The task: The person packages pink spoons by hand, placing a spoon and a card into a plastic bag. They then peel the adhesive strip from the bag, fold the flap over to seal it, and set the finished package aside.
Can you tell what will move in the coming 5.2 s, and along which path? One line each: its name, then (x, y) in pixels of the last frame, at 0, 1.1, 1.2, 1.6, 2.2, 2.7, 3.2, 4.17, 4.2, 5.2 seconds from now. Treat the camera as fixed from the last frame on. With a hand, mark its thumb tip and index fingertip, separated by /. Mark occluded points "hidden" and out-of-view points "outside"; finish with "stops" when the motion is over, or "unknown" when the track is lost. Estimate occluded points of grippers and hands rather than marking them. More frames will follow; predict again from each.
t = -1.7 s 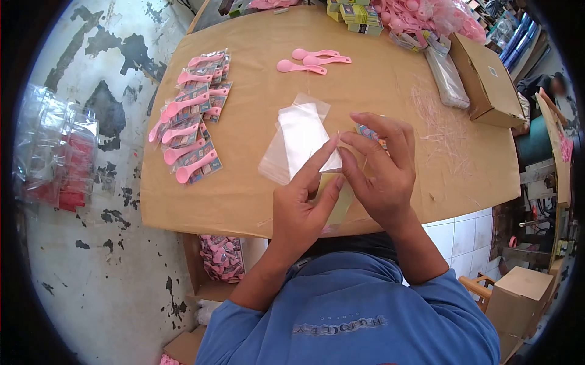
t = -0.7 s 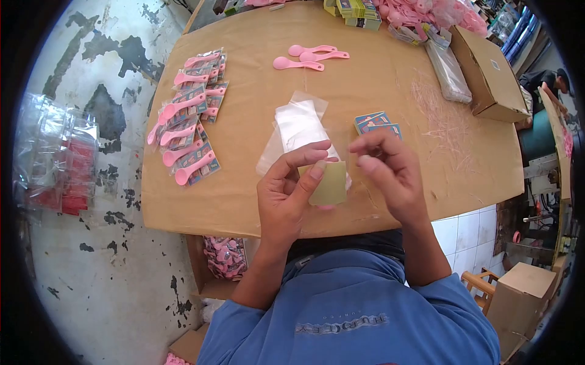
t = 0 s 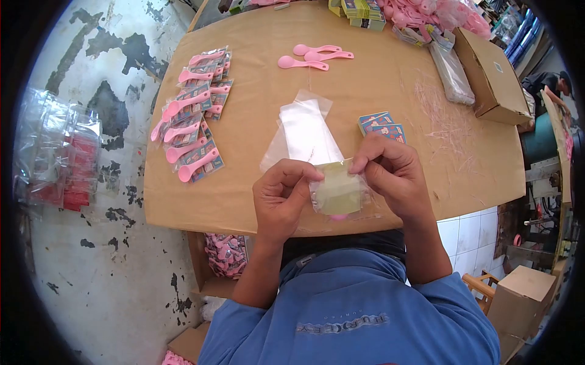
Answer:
bagged pink spoon with card: (339, 189) (182, 124) stops
pink plastic spoon: (329, 56) (329, 56) (329, 56) (346, 67) (369, 85) (375, 89) stops
pink plastic spoon: (303, 64) (303, 64) (303, 64) (296, 63) (346, 85) (347, 92) stops
pink plastic spoon: (316, 49) (316, 49) (316, 49) (302, 50) (345, 71) (352, 74) stops
clear plastic bag: (275, 153) (275, 153) (275, 153) (275, 153) (283, 144) (283, 131) (286, 141) (254, 140) (248, 142) (291, 146)
blue printed card: (387, 136) (387, 136) (387, 136) (387, 136) (387, 136) (387, 136) (403, 140) (304, 181) (304, 180) (318, 161)
left hand: (308, 176)/(313, 172) (182, 153)/(167, 119) (199, 164)/(185, 132) (254, 191)/(252, 173) (273, 148)/(263, 137) (278, 136)/(269, 140) (273, 139)/(264, 125) (247, 139)/(231, 118) (241, 138)/(223, 118) (274, 137)/(253, 117)
right hand: (361, 167)/(356, 169) (375, 124)/(371, 112) (366, 91)/(361, 78) (312, 63)/(301, 46) (359, 96)/(350, 78) (404, 145)/(419, 144) (401, 146)/(405, 147) (311, 181)/(320, 175) (312, 181)/(320, 175) (337, 167)/(333, 165)

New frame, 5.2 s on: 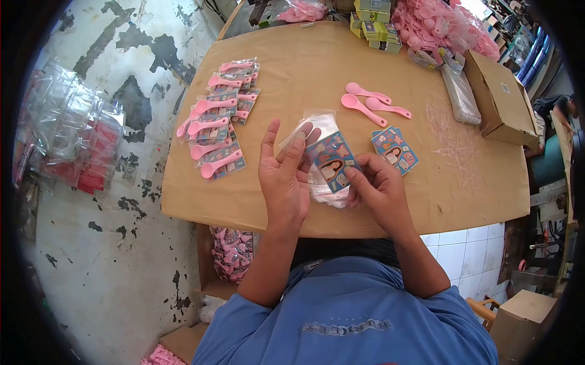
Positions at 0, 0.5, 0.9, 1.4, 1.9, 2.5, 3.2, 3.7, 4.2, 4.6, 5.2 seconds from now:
pink plastic spoon: (388, 108) (388, 108) (388, 108) (388, 108) (388, 108) (388, 108) (368, 146) (309, 162) (301, 156) (321, 162) (346, 206)
clear plastic bag: (311, 151) (326, 150) (322, 147) (317, 170) (319, 165) (290, 160) (267, 159) (307, 165) (306, 167) (325, 178) (345, 185)
blue printed card: (334, 162) (329, 149) (327, 148) (319, 168) (318, 161) (291, 160) (263, 158) (305, 167) (308, 168) (324, 176) (344, 189)
left hand: (297, 140)/(279, 122) (321, 148)/(300, 125) (316, 151)/(296, 126) (313, 150)/(293, 113) (314, 149)/(317, 118) (275, 138)/(288, 124) (236, 146)/(247, 128) (285, 145)/(303, 126) (300, 148)/(317, 132) (322, 152)/(344, 141) (338, 169)/(338, 148)
right hand: (349, 171)/(346, 171) (351, 158)/(354, 154) (346, 155)/(343, 154) (337, 172)/(342, 177) (336, 173)/(358, 156) (367, 165)/(366, 156) (391, 163)/(384, 156) (345, 185)/(348, 171) (341, 205)/(337, 188) (348, 183)/(328, 180) (361, 175)/(367, 146)

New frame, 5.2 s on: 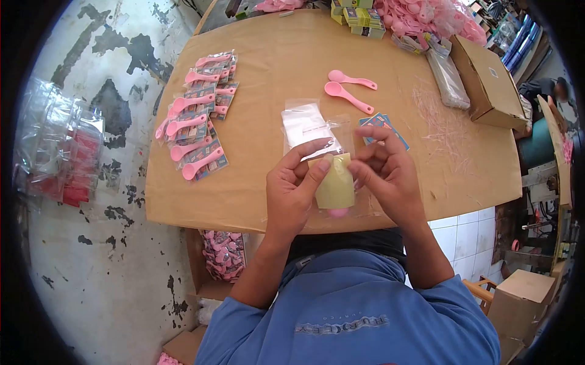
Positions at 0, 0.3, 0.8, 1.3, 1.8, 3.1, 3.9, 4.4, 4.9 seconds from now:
pink plastic spoon: (337, 201) (330, 214) (332, 209) (331, 190) (340, 200) (181, 116) stops
clear plastic bag: (335, 178) (334, 189) (339, 191) (330, 177) (340, 184) (184, 120) stops
blue printed card: (334, 182) (335, 192) (340, 192) (329, 176) (339, 183) (186, 121) stops
clear plastic bag: (302, 130) (302, 130) (302, 130) (302, 130) (302, 130) (302, 130) (263, 126) (269, 143) (313, 158)
blue printed card: (388, 132) (388, 132) (388, 132) (388, 132) (388, 132) (388, 132) (405, 122) (324, 149) (330, 155)
thin adhesive backing strip: hidden (335, 149) (363, 135) hidden hidden hidden hidden hidden hidden
left hand: (326, 162)/(325, 139) (335, 169)/(324, 135) (342, 172)/(335, 142) (320, 159)/(321, 144) (313, 172)/(316, 162) (259, 154)/(249, 148) (269, 143)/(260, 135) (282, 147)/(279, 133) (303, 149)/(299, 135)
right hand: (352, 167)/(356, 136) (347, 149)/(345, 134) (393, 123)/(397, 113) (350, 156)/(346, 148) (366, 161)/(360, 163) (393, 138)/(405, 132) (408, 125)/(404, 126) (340, 159)/(340, 158) (344, 163)/(342, 157)

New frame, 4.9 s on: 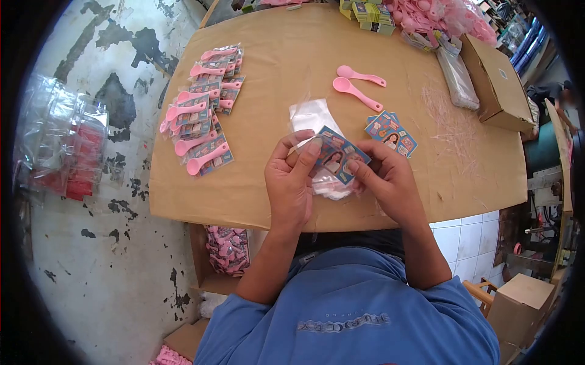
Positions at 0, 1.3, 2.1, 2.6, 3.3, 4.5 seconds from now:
pink plastic spoon: (356, 92) (356, 92) (356, 92) (343, 130) (285, 148) (330, 194)
clear plastic bag: (320, 157) (338, 173) (237, 177) (226, 160) (288, 160) (329, 163)
blue printed card: (338, 155) (315, 164) (232, 172) (222, 157) (284, 160) (326, 173)
left hand: (311, 146)/(307, 132) (298, 147)/(291, 114) (211, 157)/(216, 137) (190, 146)/(200, 122) (262, 136)/(283, 114) (330, 153)/(326, 127)
right hand: (351, 162)/(349, 156) (331, 173)/(339, 166) (359, 92)/(365, 87) (347, 138)/(349, 135) (325, 169)/(335, 155) (349, 161)/(358, 132)

